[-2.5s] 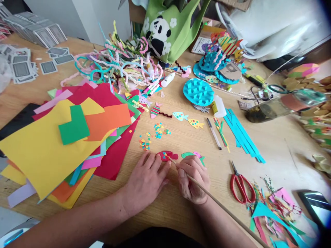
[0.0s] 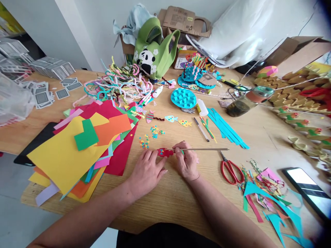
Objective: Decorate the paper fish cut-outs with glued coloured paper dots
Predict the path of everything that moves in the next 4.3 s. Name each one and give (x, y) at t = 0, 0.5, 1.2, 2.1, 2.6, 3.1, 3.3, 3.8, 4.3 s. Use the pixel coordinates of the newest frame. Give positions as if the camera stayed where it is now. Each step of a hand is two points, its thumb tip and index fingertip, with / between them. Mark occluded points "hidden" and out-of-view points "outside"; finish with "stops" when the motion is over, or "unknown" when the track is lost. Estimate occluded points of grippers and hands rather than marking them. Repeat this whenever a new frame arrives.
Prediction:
long thin wooden stick: (197, 149) (193, 146) (198, 144) (182, 119) (183, 120) (184, 121) (185, 122) (189, 124) (188, 123)
left hand: (165, 170)/(167, 157) (165, 169)/(167, 158) (165, 170)/(167, 157) (166, 171)/(166, 156) (166, 169)/(166, 155) (164, 160)/(163, 152) (157, 145)/(157, 144) (159, 131)/(158, 132) (155, 133)/(157, 134)
right hand: (178, 148)/(173, 151) (174, 147)/(171, 151) (178, 145)/(173, 149) (169, 124)/(167, 128) (169, 124)/(168, 129) (170, 124)/(168, 129) (171, 124)/(169, 129) (173, 125)/(170, 130) (174, 125)/(171, 130)

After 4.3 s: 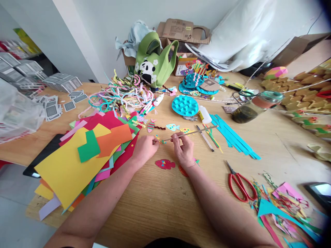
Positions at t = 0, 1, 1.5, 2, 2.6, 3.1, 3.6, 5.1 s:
long thin wooden stick: (189, 134) (172, 123) (173, 123) (198, 153) (190, 156) (187, 153) stops
left hand: (156, 143)/(158, 143) (169, 185)/(169, 189) (167, 182)/(168, 186) (161, 186)/(167, 179) (161, 185)/(168, 171) (161, 185)/(168, 170) unknown
right hand: (175, 135)/(172, 140) (162, 130)/(163, 136) (163, 129)/(163, 134) (176, 156)/(174, 161) (172, 159)/(170, 165) (170, 158)/(168, 164) stops

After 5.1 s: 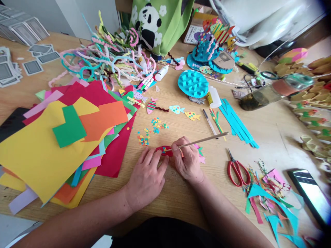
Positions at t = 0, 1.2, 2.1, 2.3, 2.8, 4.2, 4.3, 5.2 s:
long thin wooden stick: (196, 142) (198, 141) (195, 141) (203, 144) (197, 142) (226, 145) (224, 144) (210, 103)
right hand: (174, 147)/(171, 153) (175, 145)/(173, 152) (174, 146)/(172, 153) (177, 146)/(174, 153) (176, 146)/(174, 153) (200, 138)/(190, 137) (200, 138)/(191, 137) (191, 105)/(180, 117)

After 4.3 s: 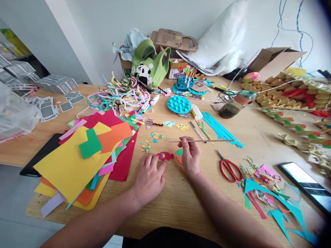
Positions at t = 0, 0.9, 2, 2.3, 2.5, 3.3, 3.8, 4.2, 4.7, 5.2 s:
long thin wooden stick: (202, 141) (185, 115) (173, 123) (169, 126) (168, 127) (188, 137) (184, 140) stops
right hand: (184, 139)/(180, 140) (173, 118)/(169, 127) (160, 128)/(159, 135) (157, 130)/(156, 136) (157, 130)/(156, 138) (174, 141)/(171, 149) (174, 145)/(172, 152) stops

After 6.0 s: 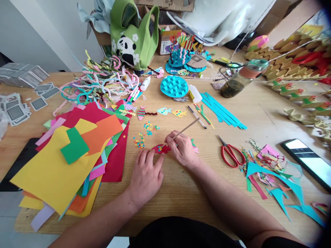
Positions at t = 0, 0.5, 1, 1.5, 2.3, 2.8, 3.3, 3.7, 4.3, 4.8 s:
long thin wooden stick: (181, 132) (183, 140) (183, 140) (182, 139) (184, 129) (184, 128) (192, 127) (184, 128) (163, 114) (165, 115)
left hand: (158, 168)/(164, 154) (158, 168)/(164, 153) (159, 165)/(162, 151) (160, 160)/(162, 149) (161, 160)/(162, 150) (160, 162)/(161, 154) (162, 166)/(164, 155) (162, 167)/(165, 156) stops
right hand: (169, 138)/(167, 146) (168, 143)/(167, 150) (168, 143)/(168, 150) (169, 142)/(168, 150) (171, 132)/(170, 144) (172, 132)/(169, 143) (175, 129)/(170, 138) (165, 131)/(163, 135) (150, 120)/(152, 126) (151, 120)/(151, 126)

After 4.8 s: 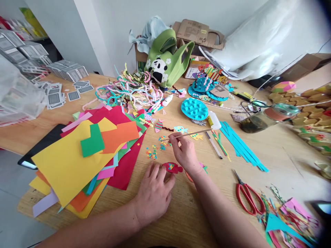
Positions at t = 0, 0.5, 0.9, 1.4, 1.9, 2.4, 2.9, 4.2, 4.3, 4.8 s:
long thin wooden stick: (186, 135) (226, 189) (210, 197) (208, 194) (206, 195) (204, 195) (204, 196) (202, 195) (203, 194) (204, 189)
right hand: (171, 136)/(169, 142) (190, 172)/(187, 174) (185, 178)/(181, 178) (183, 177)/(179, 177) stops

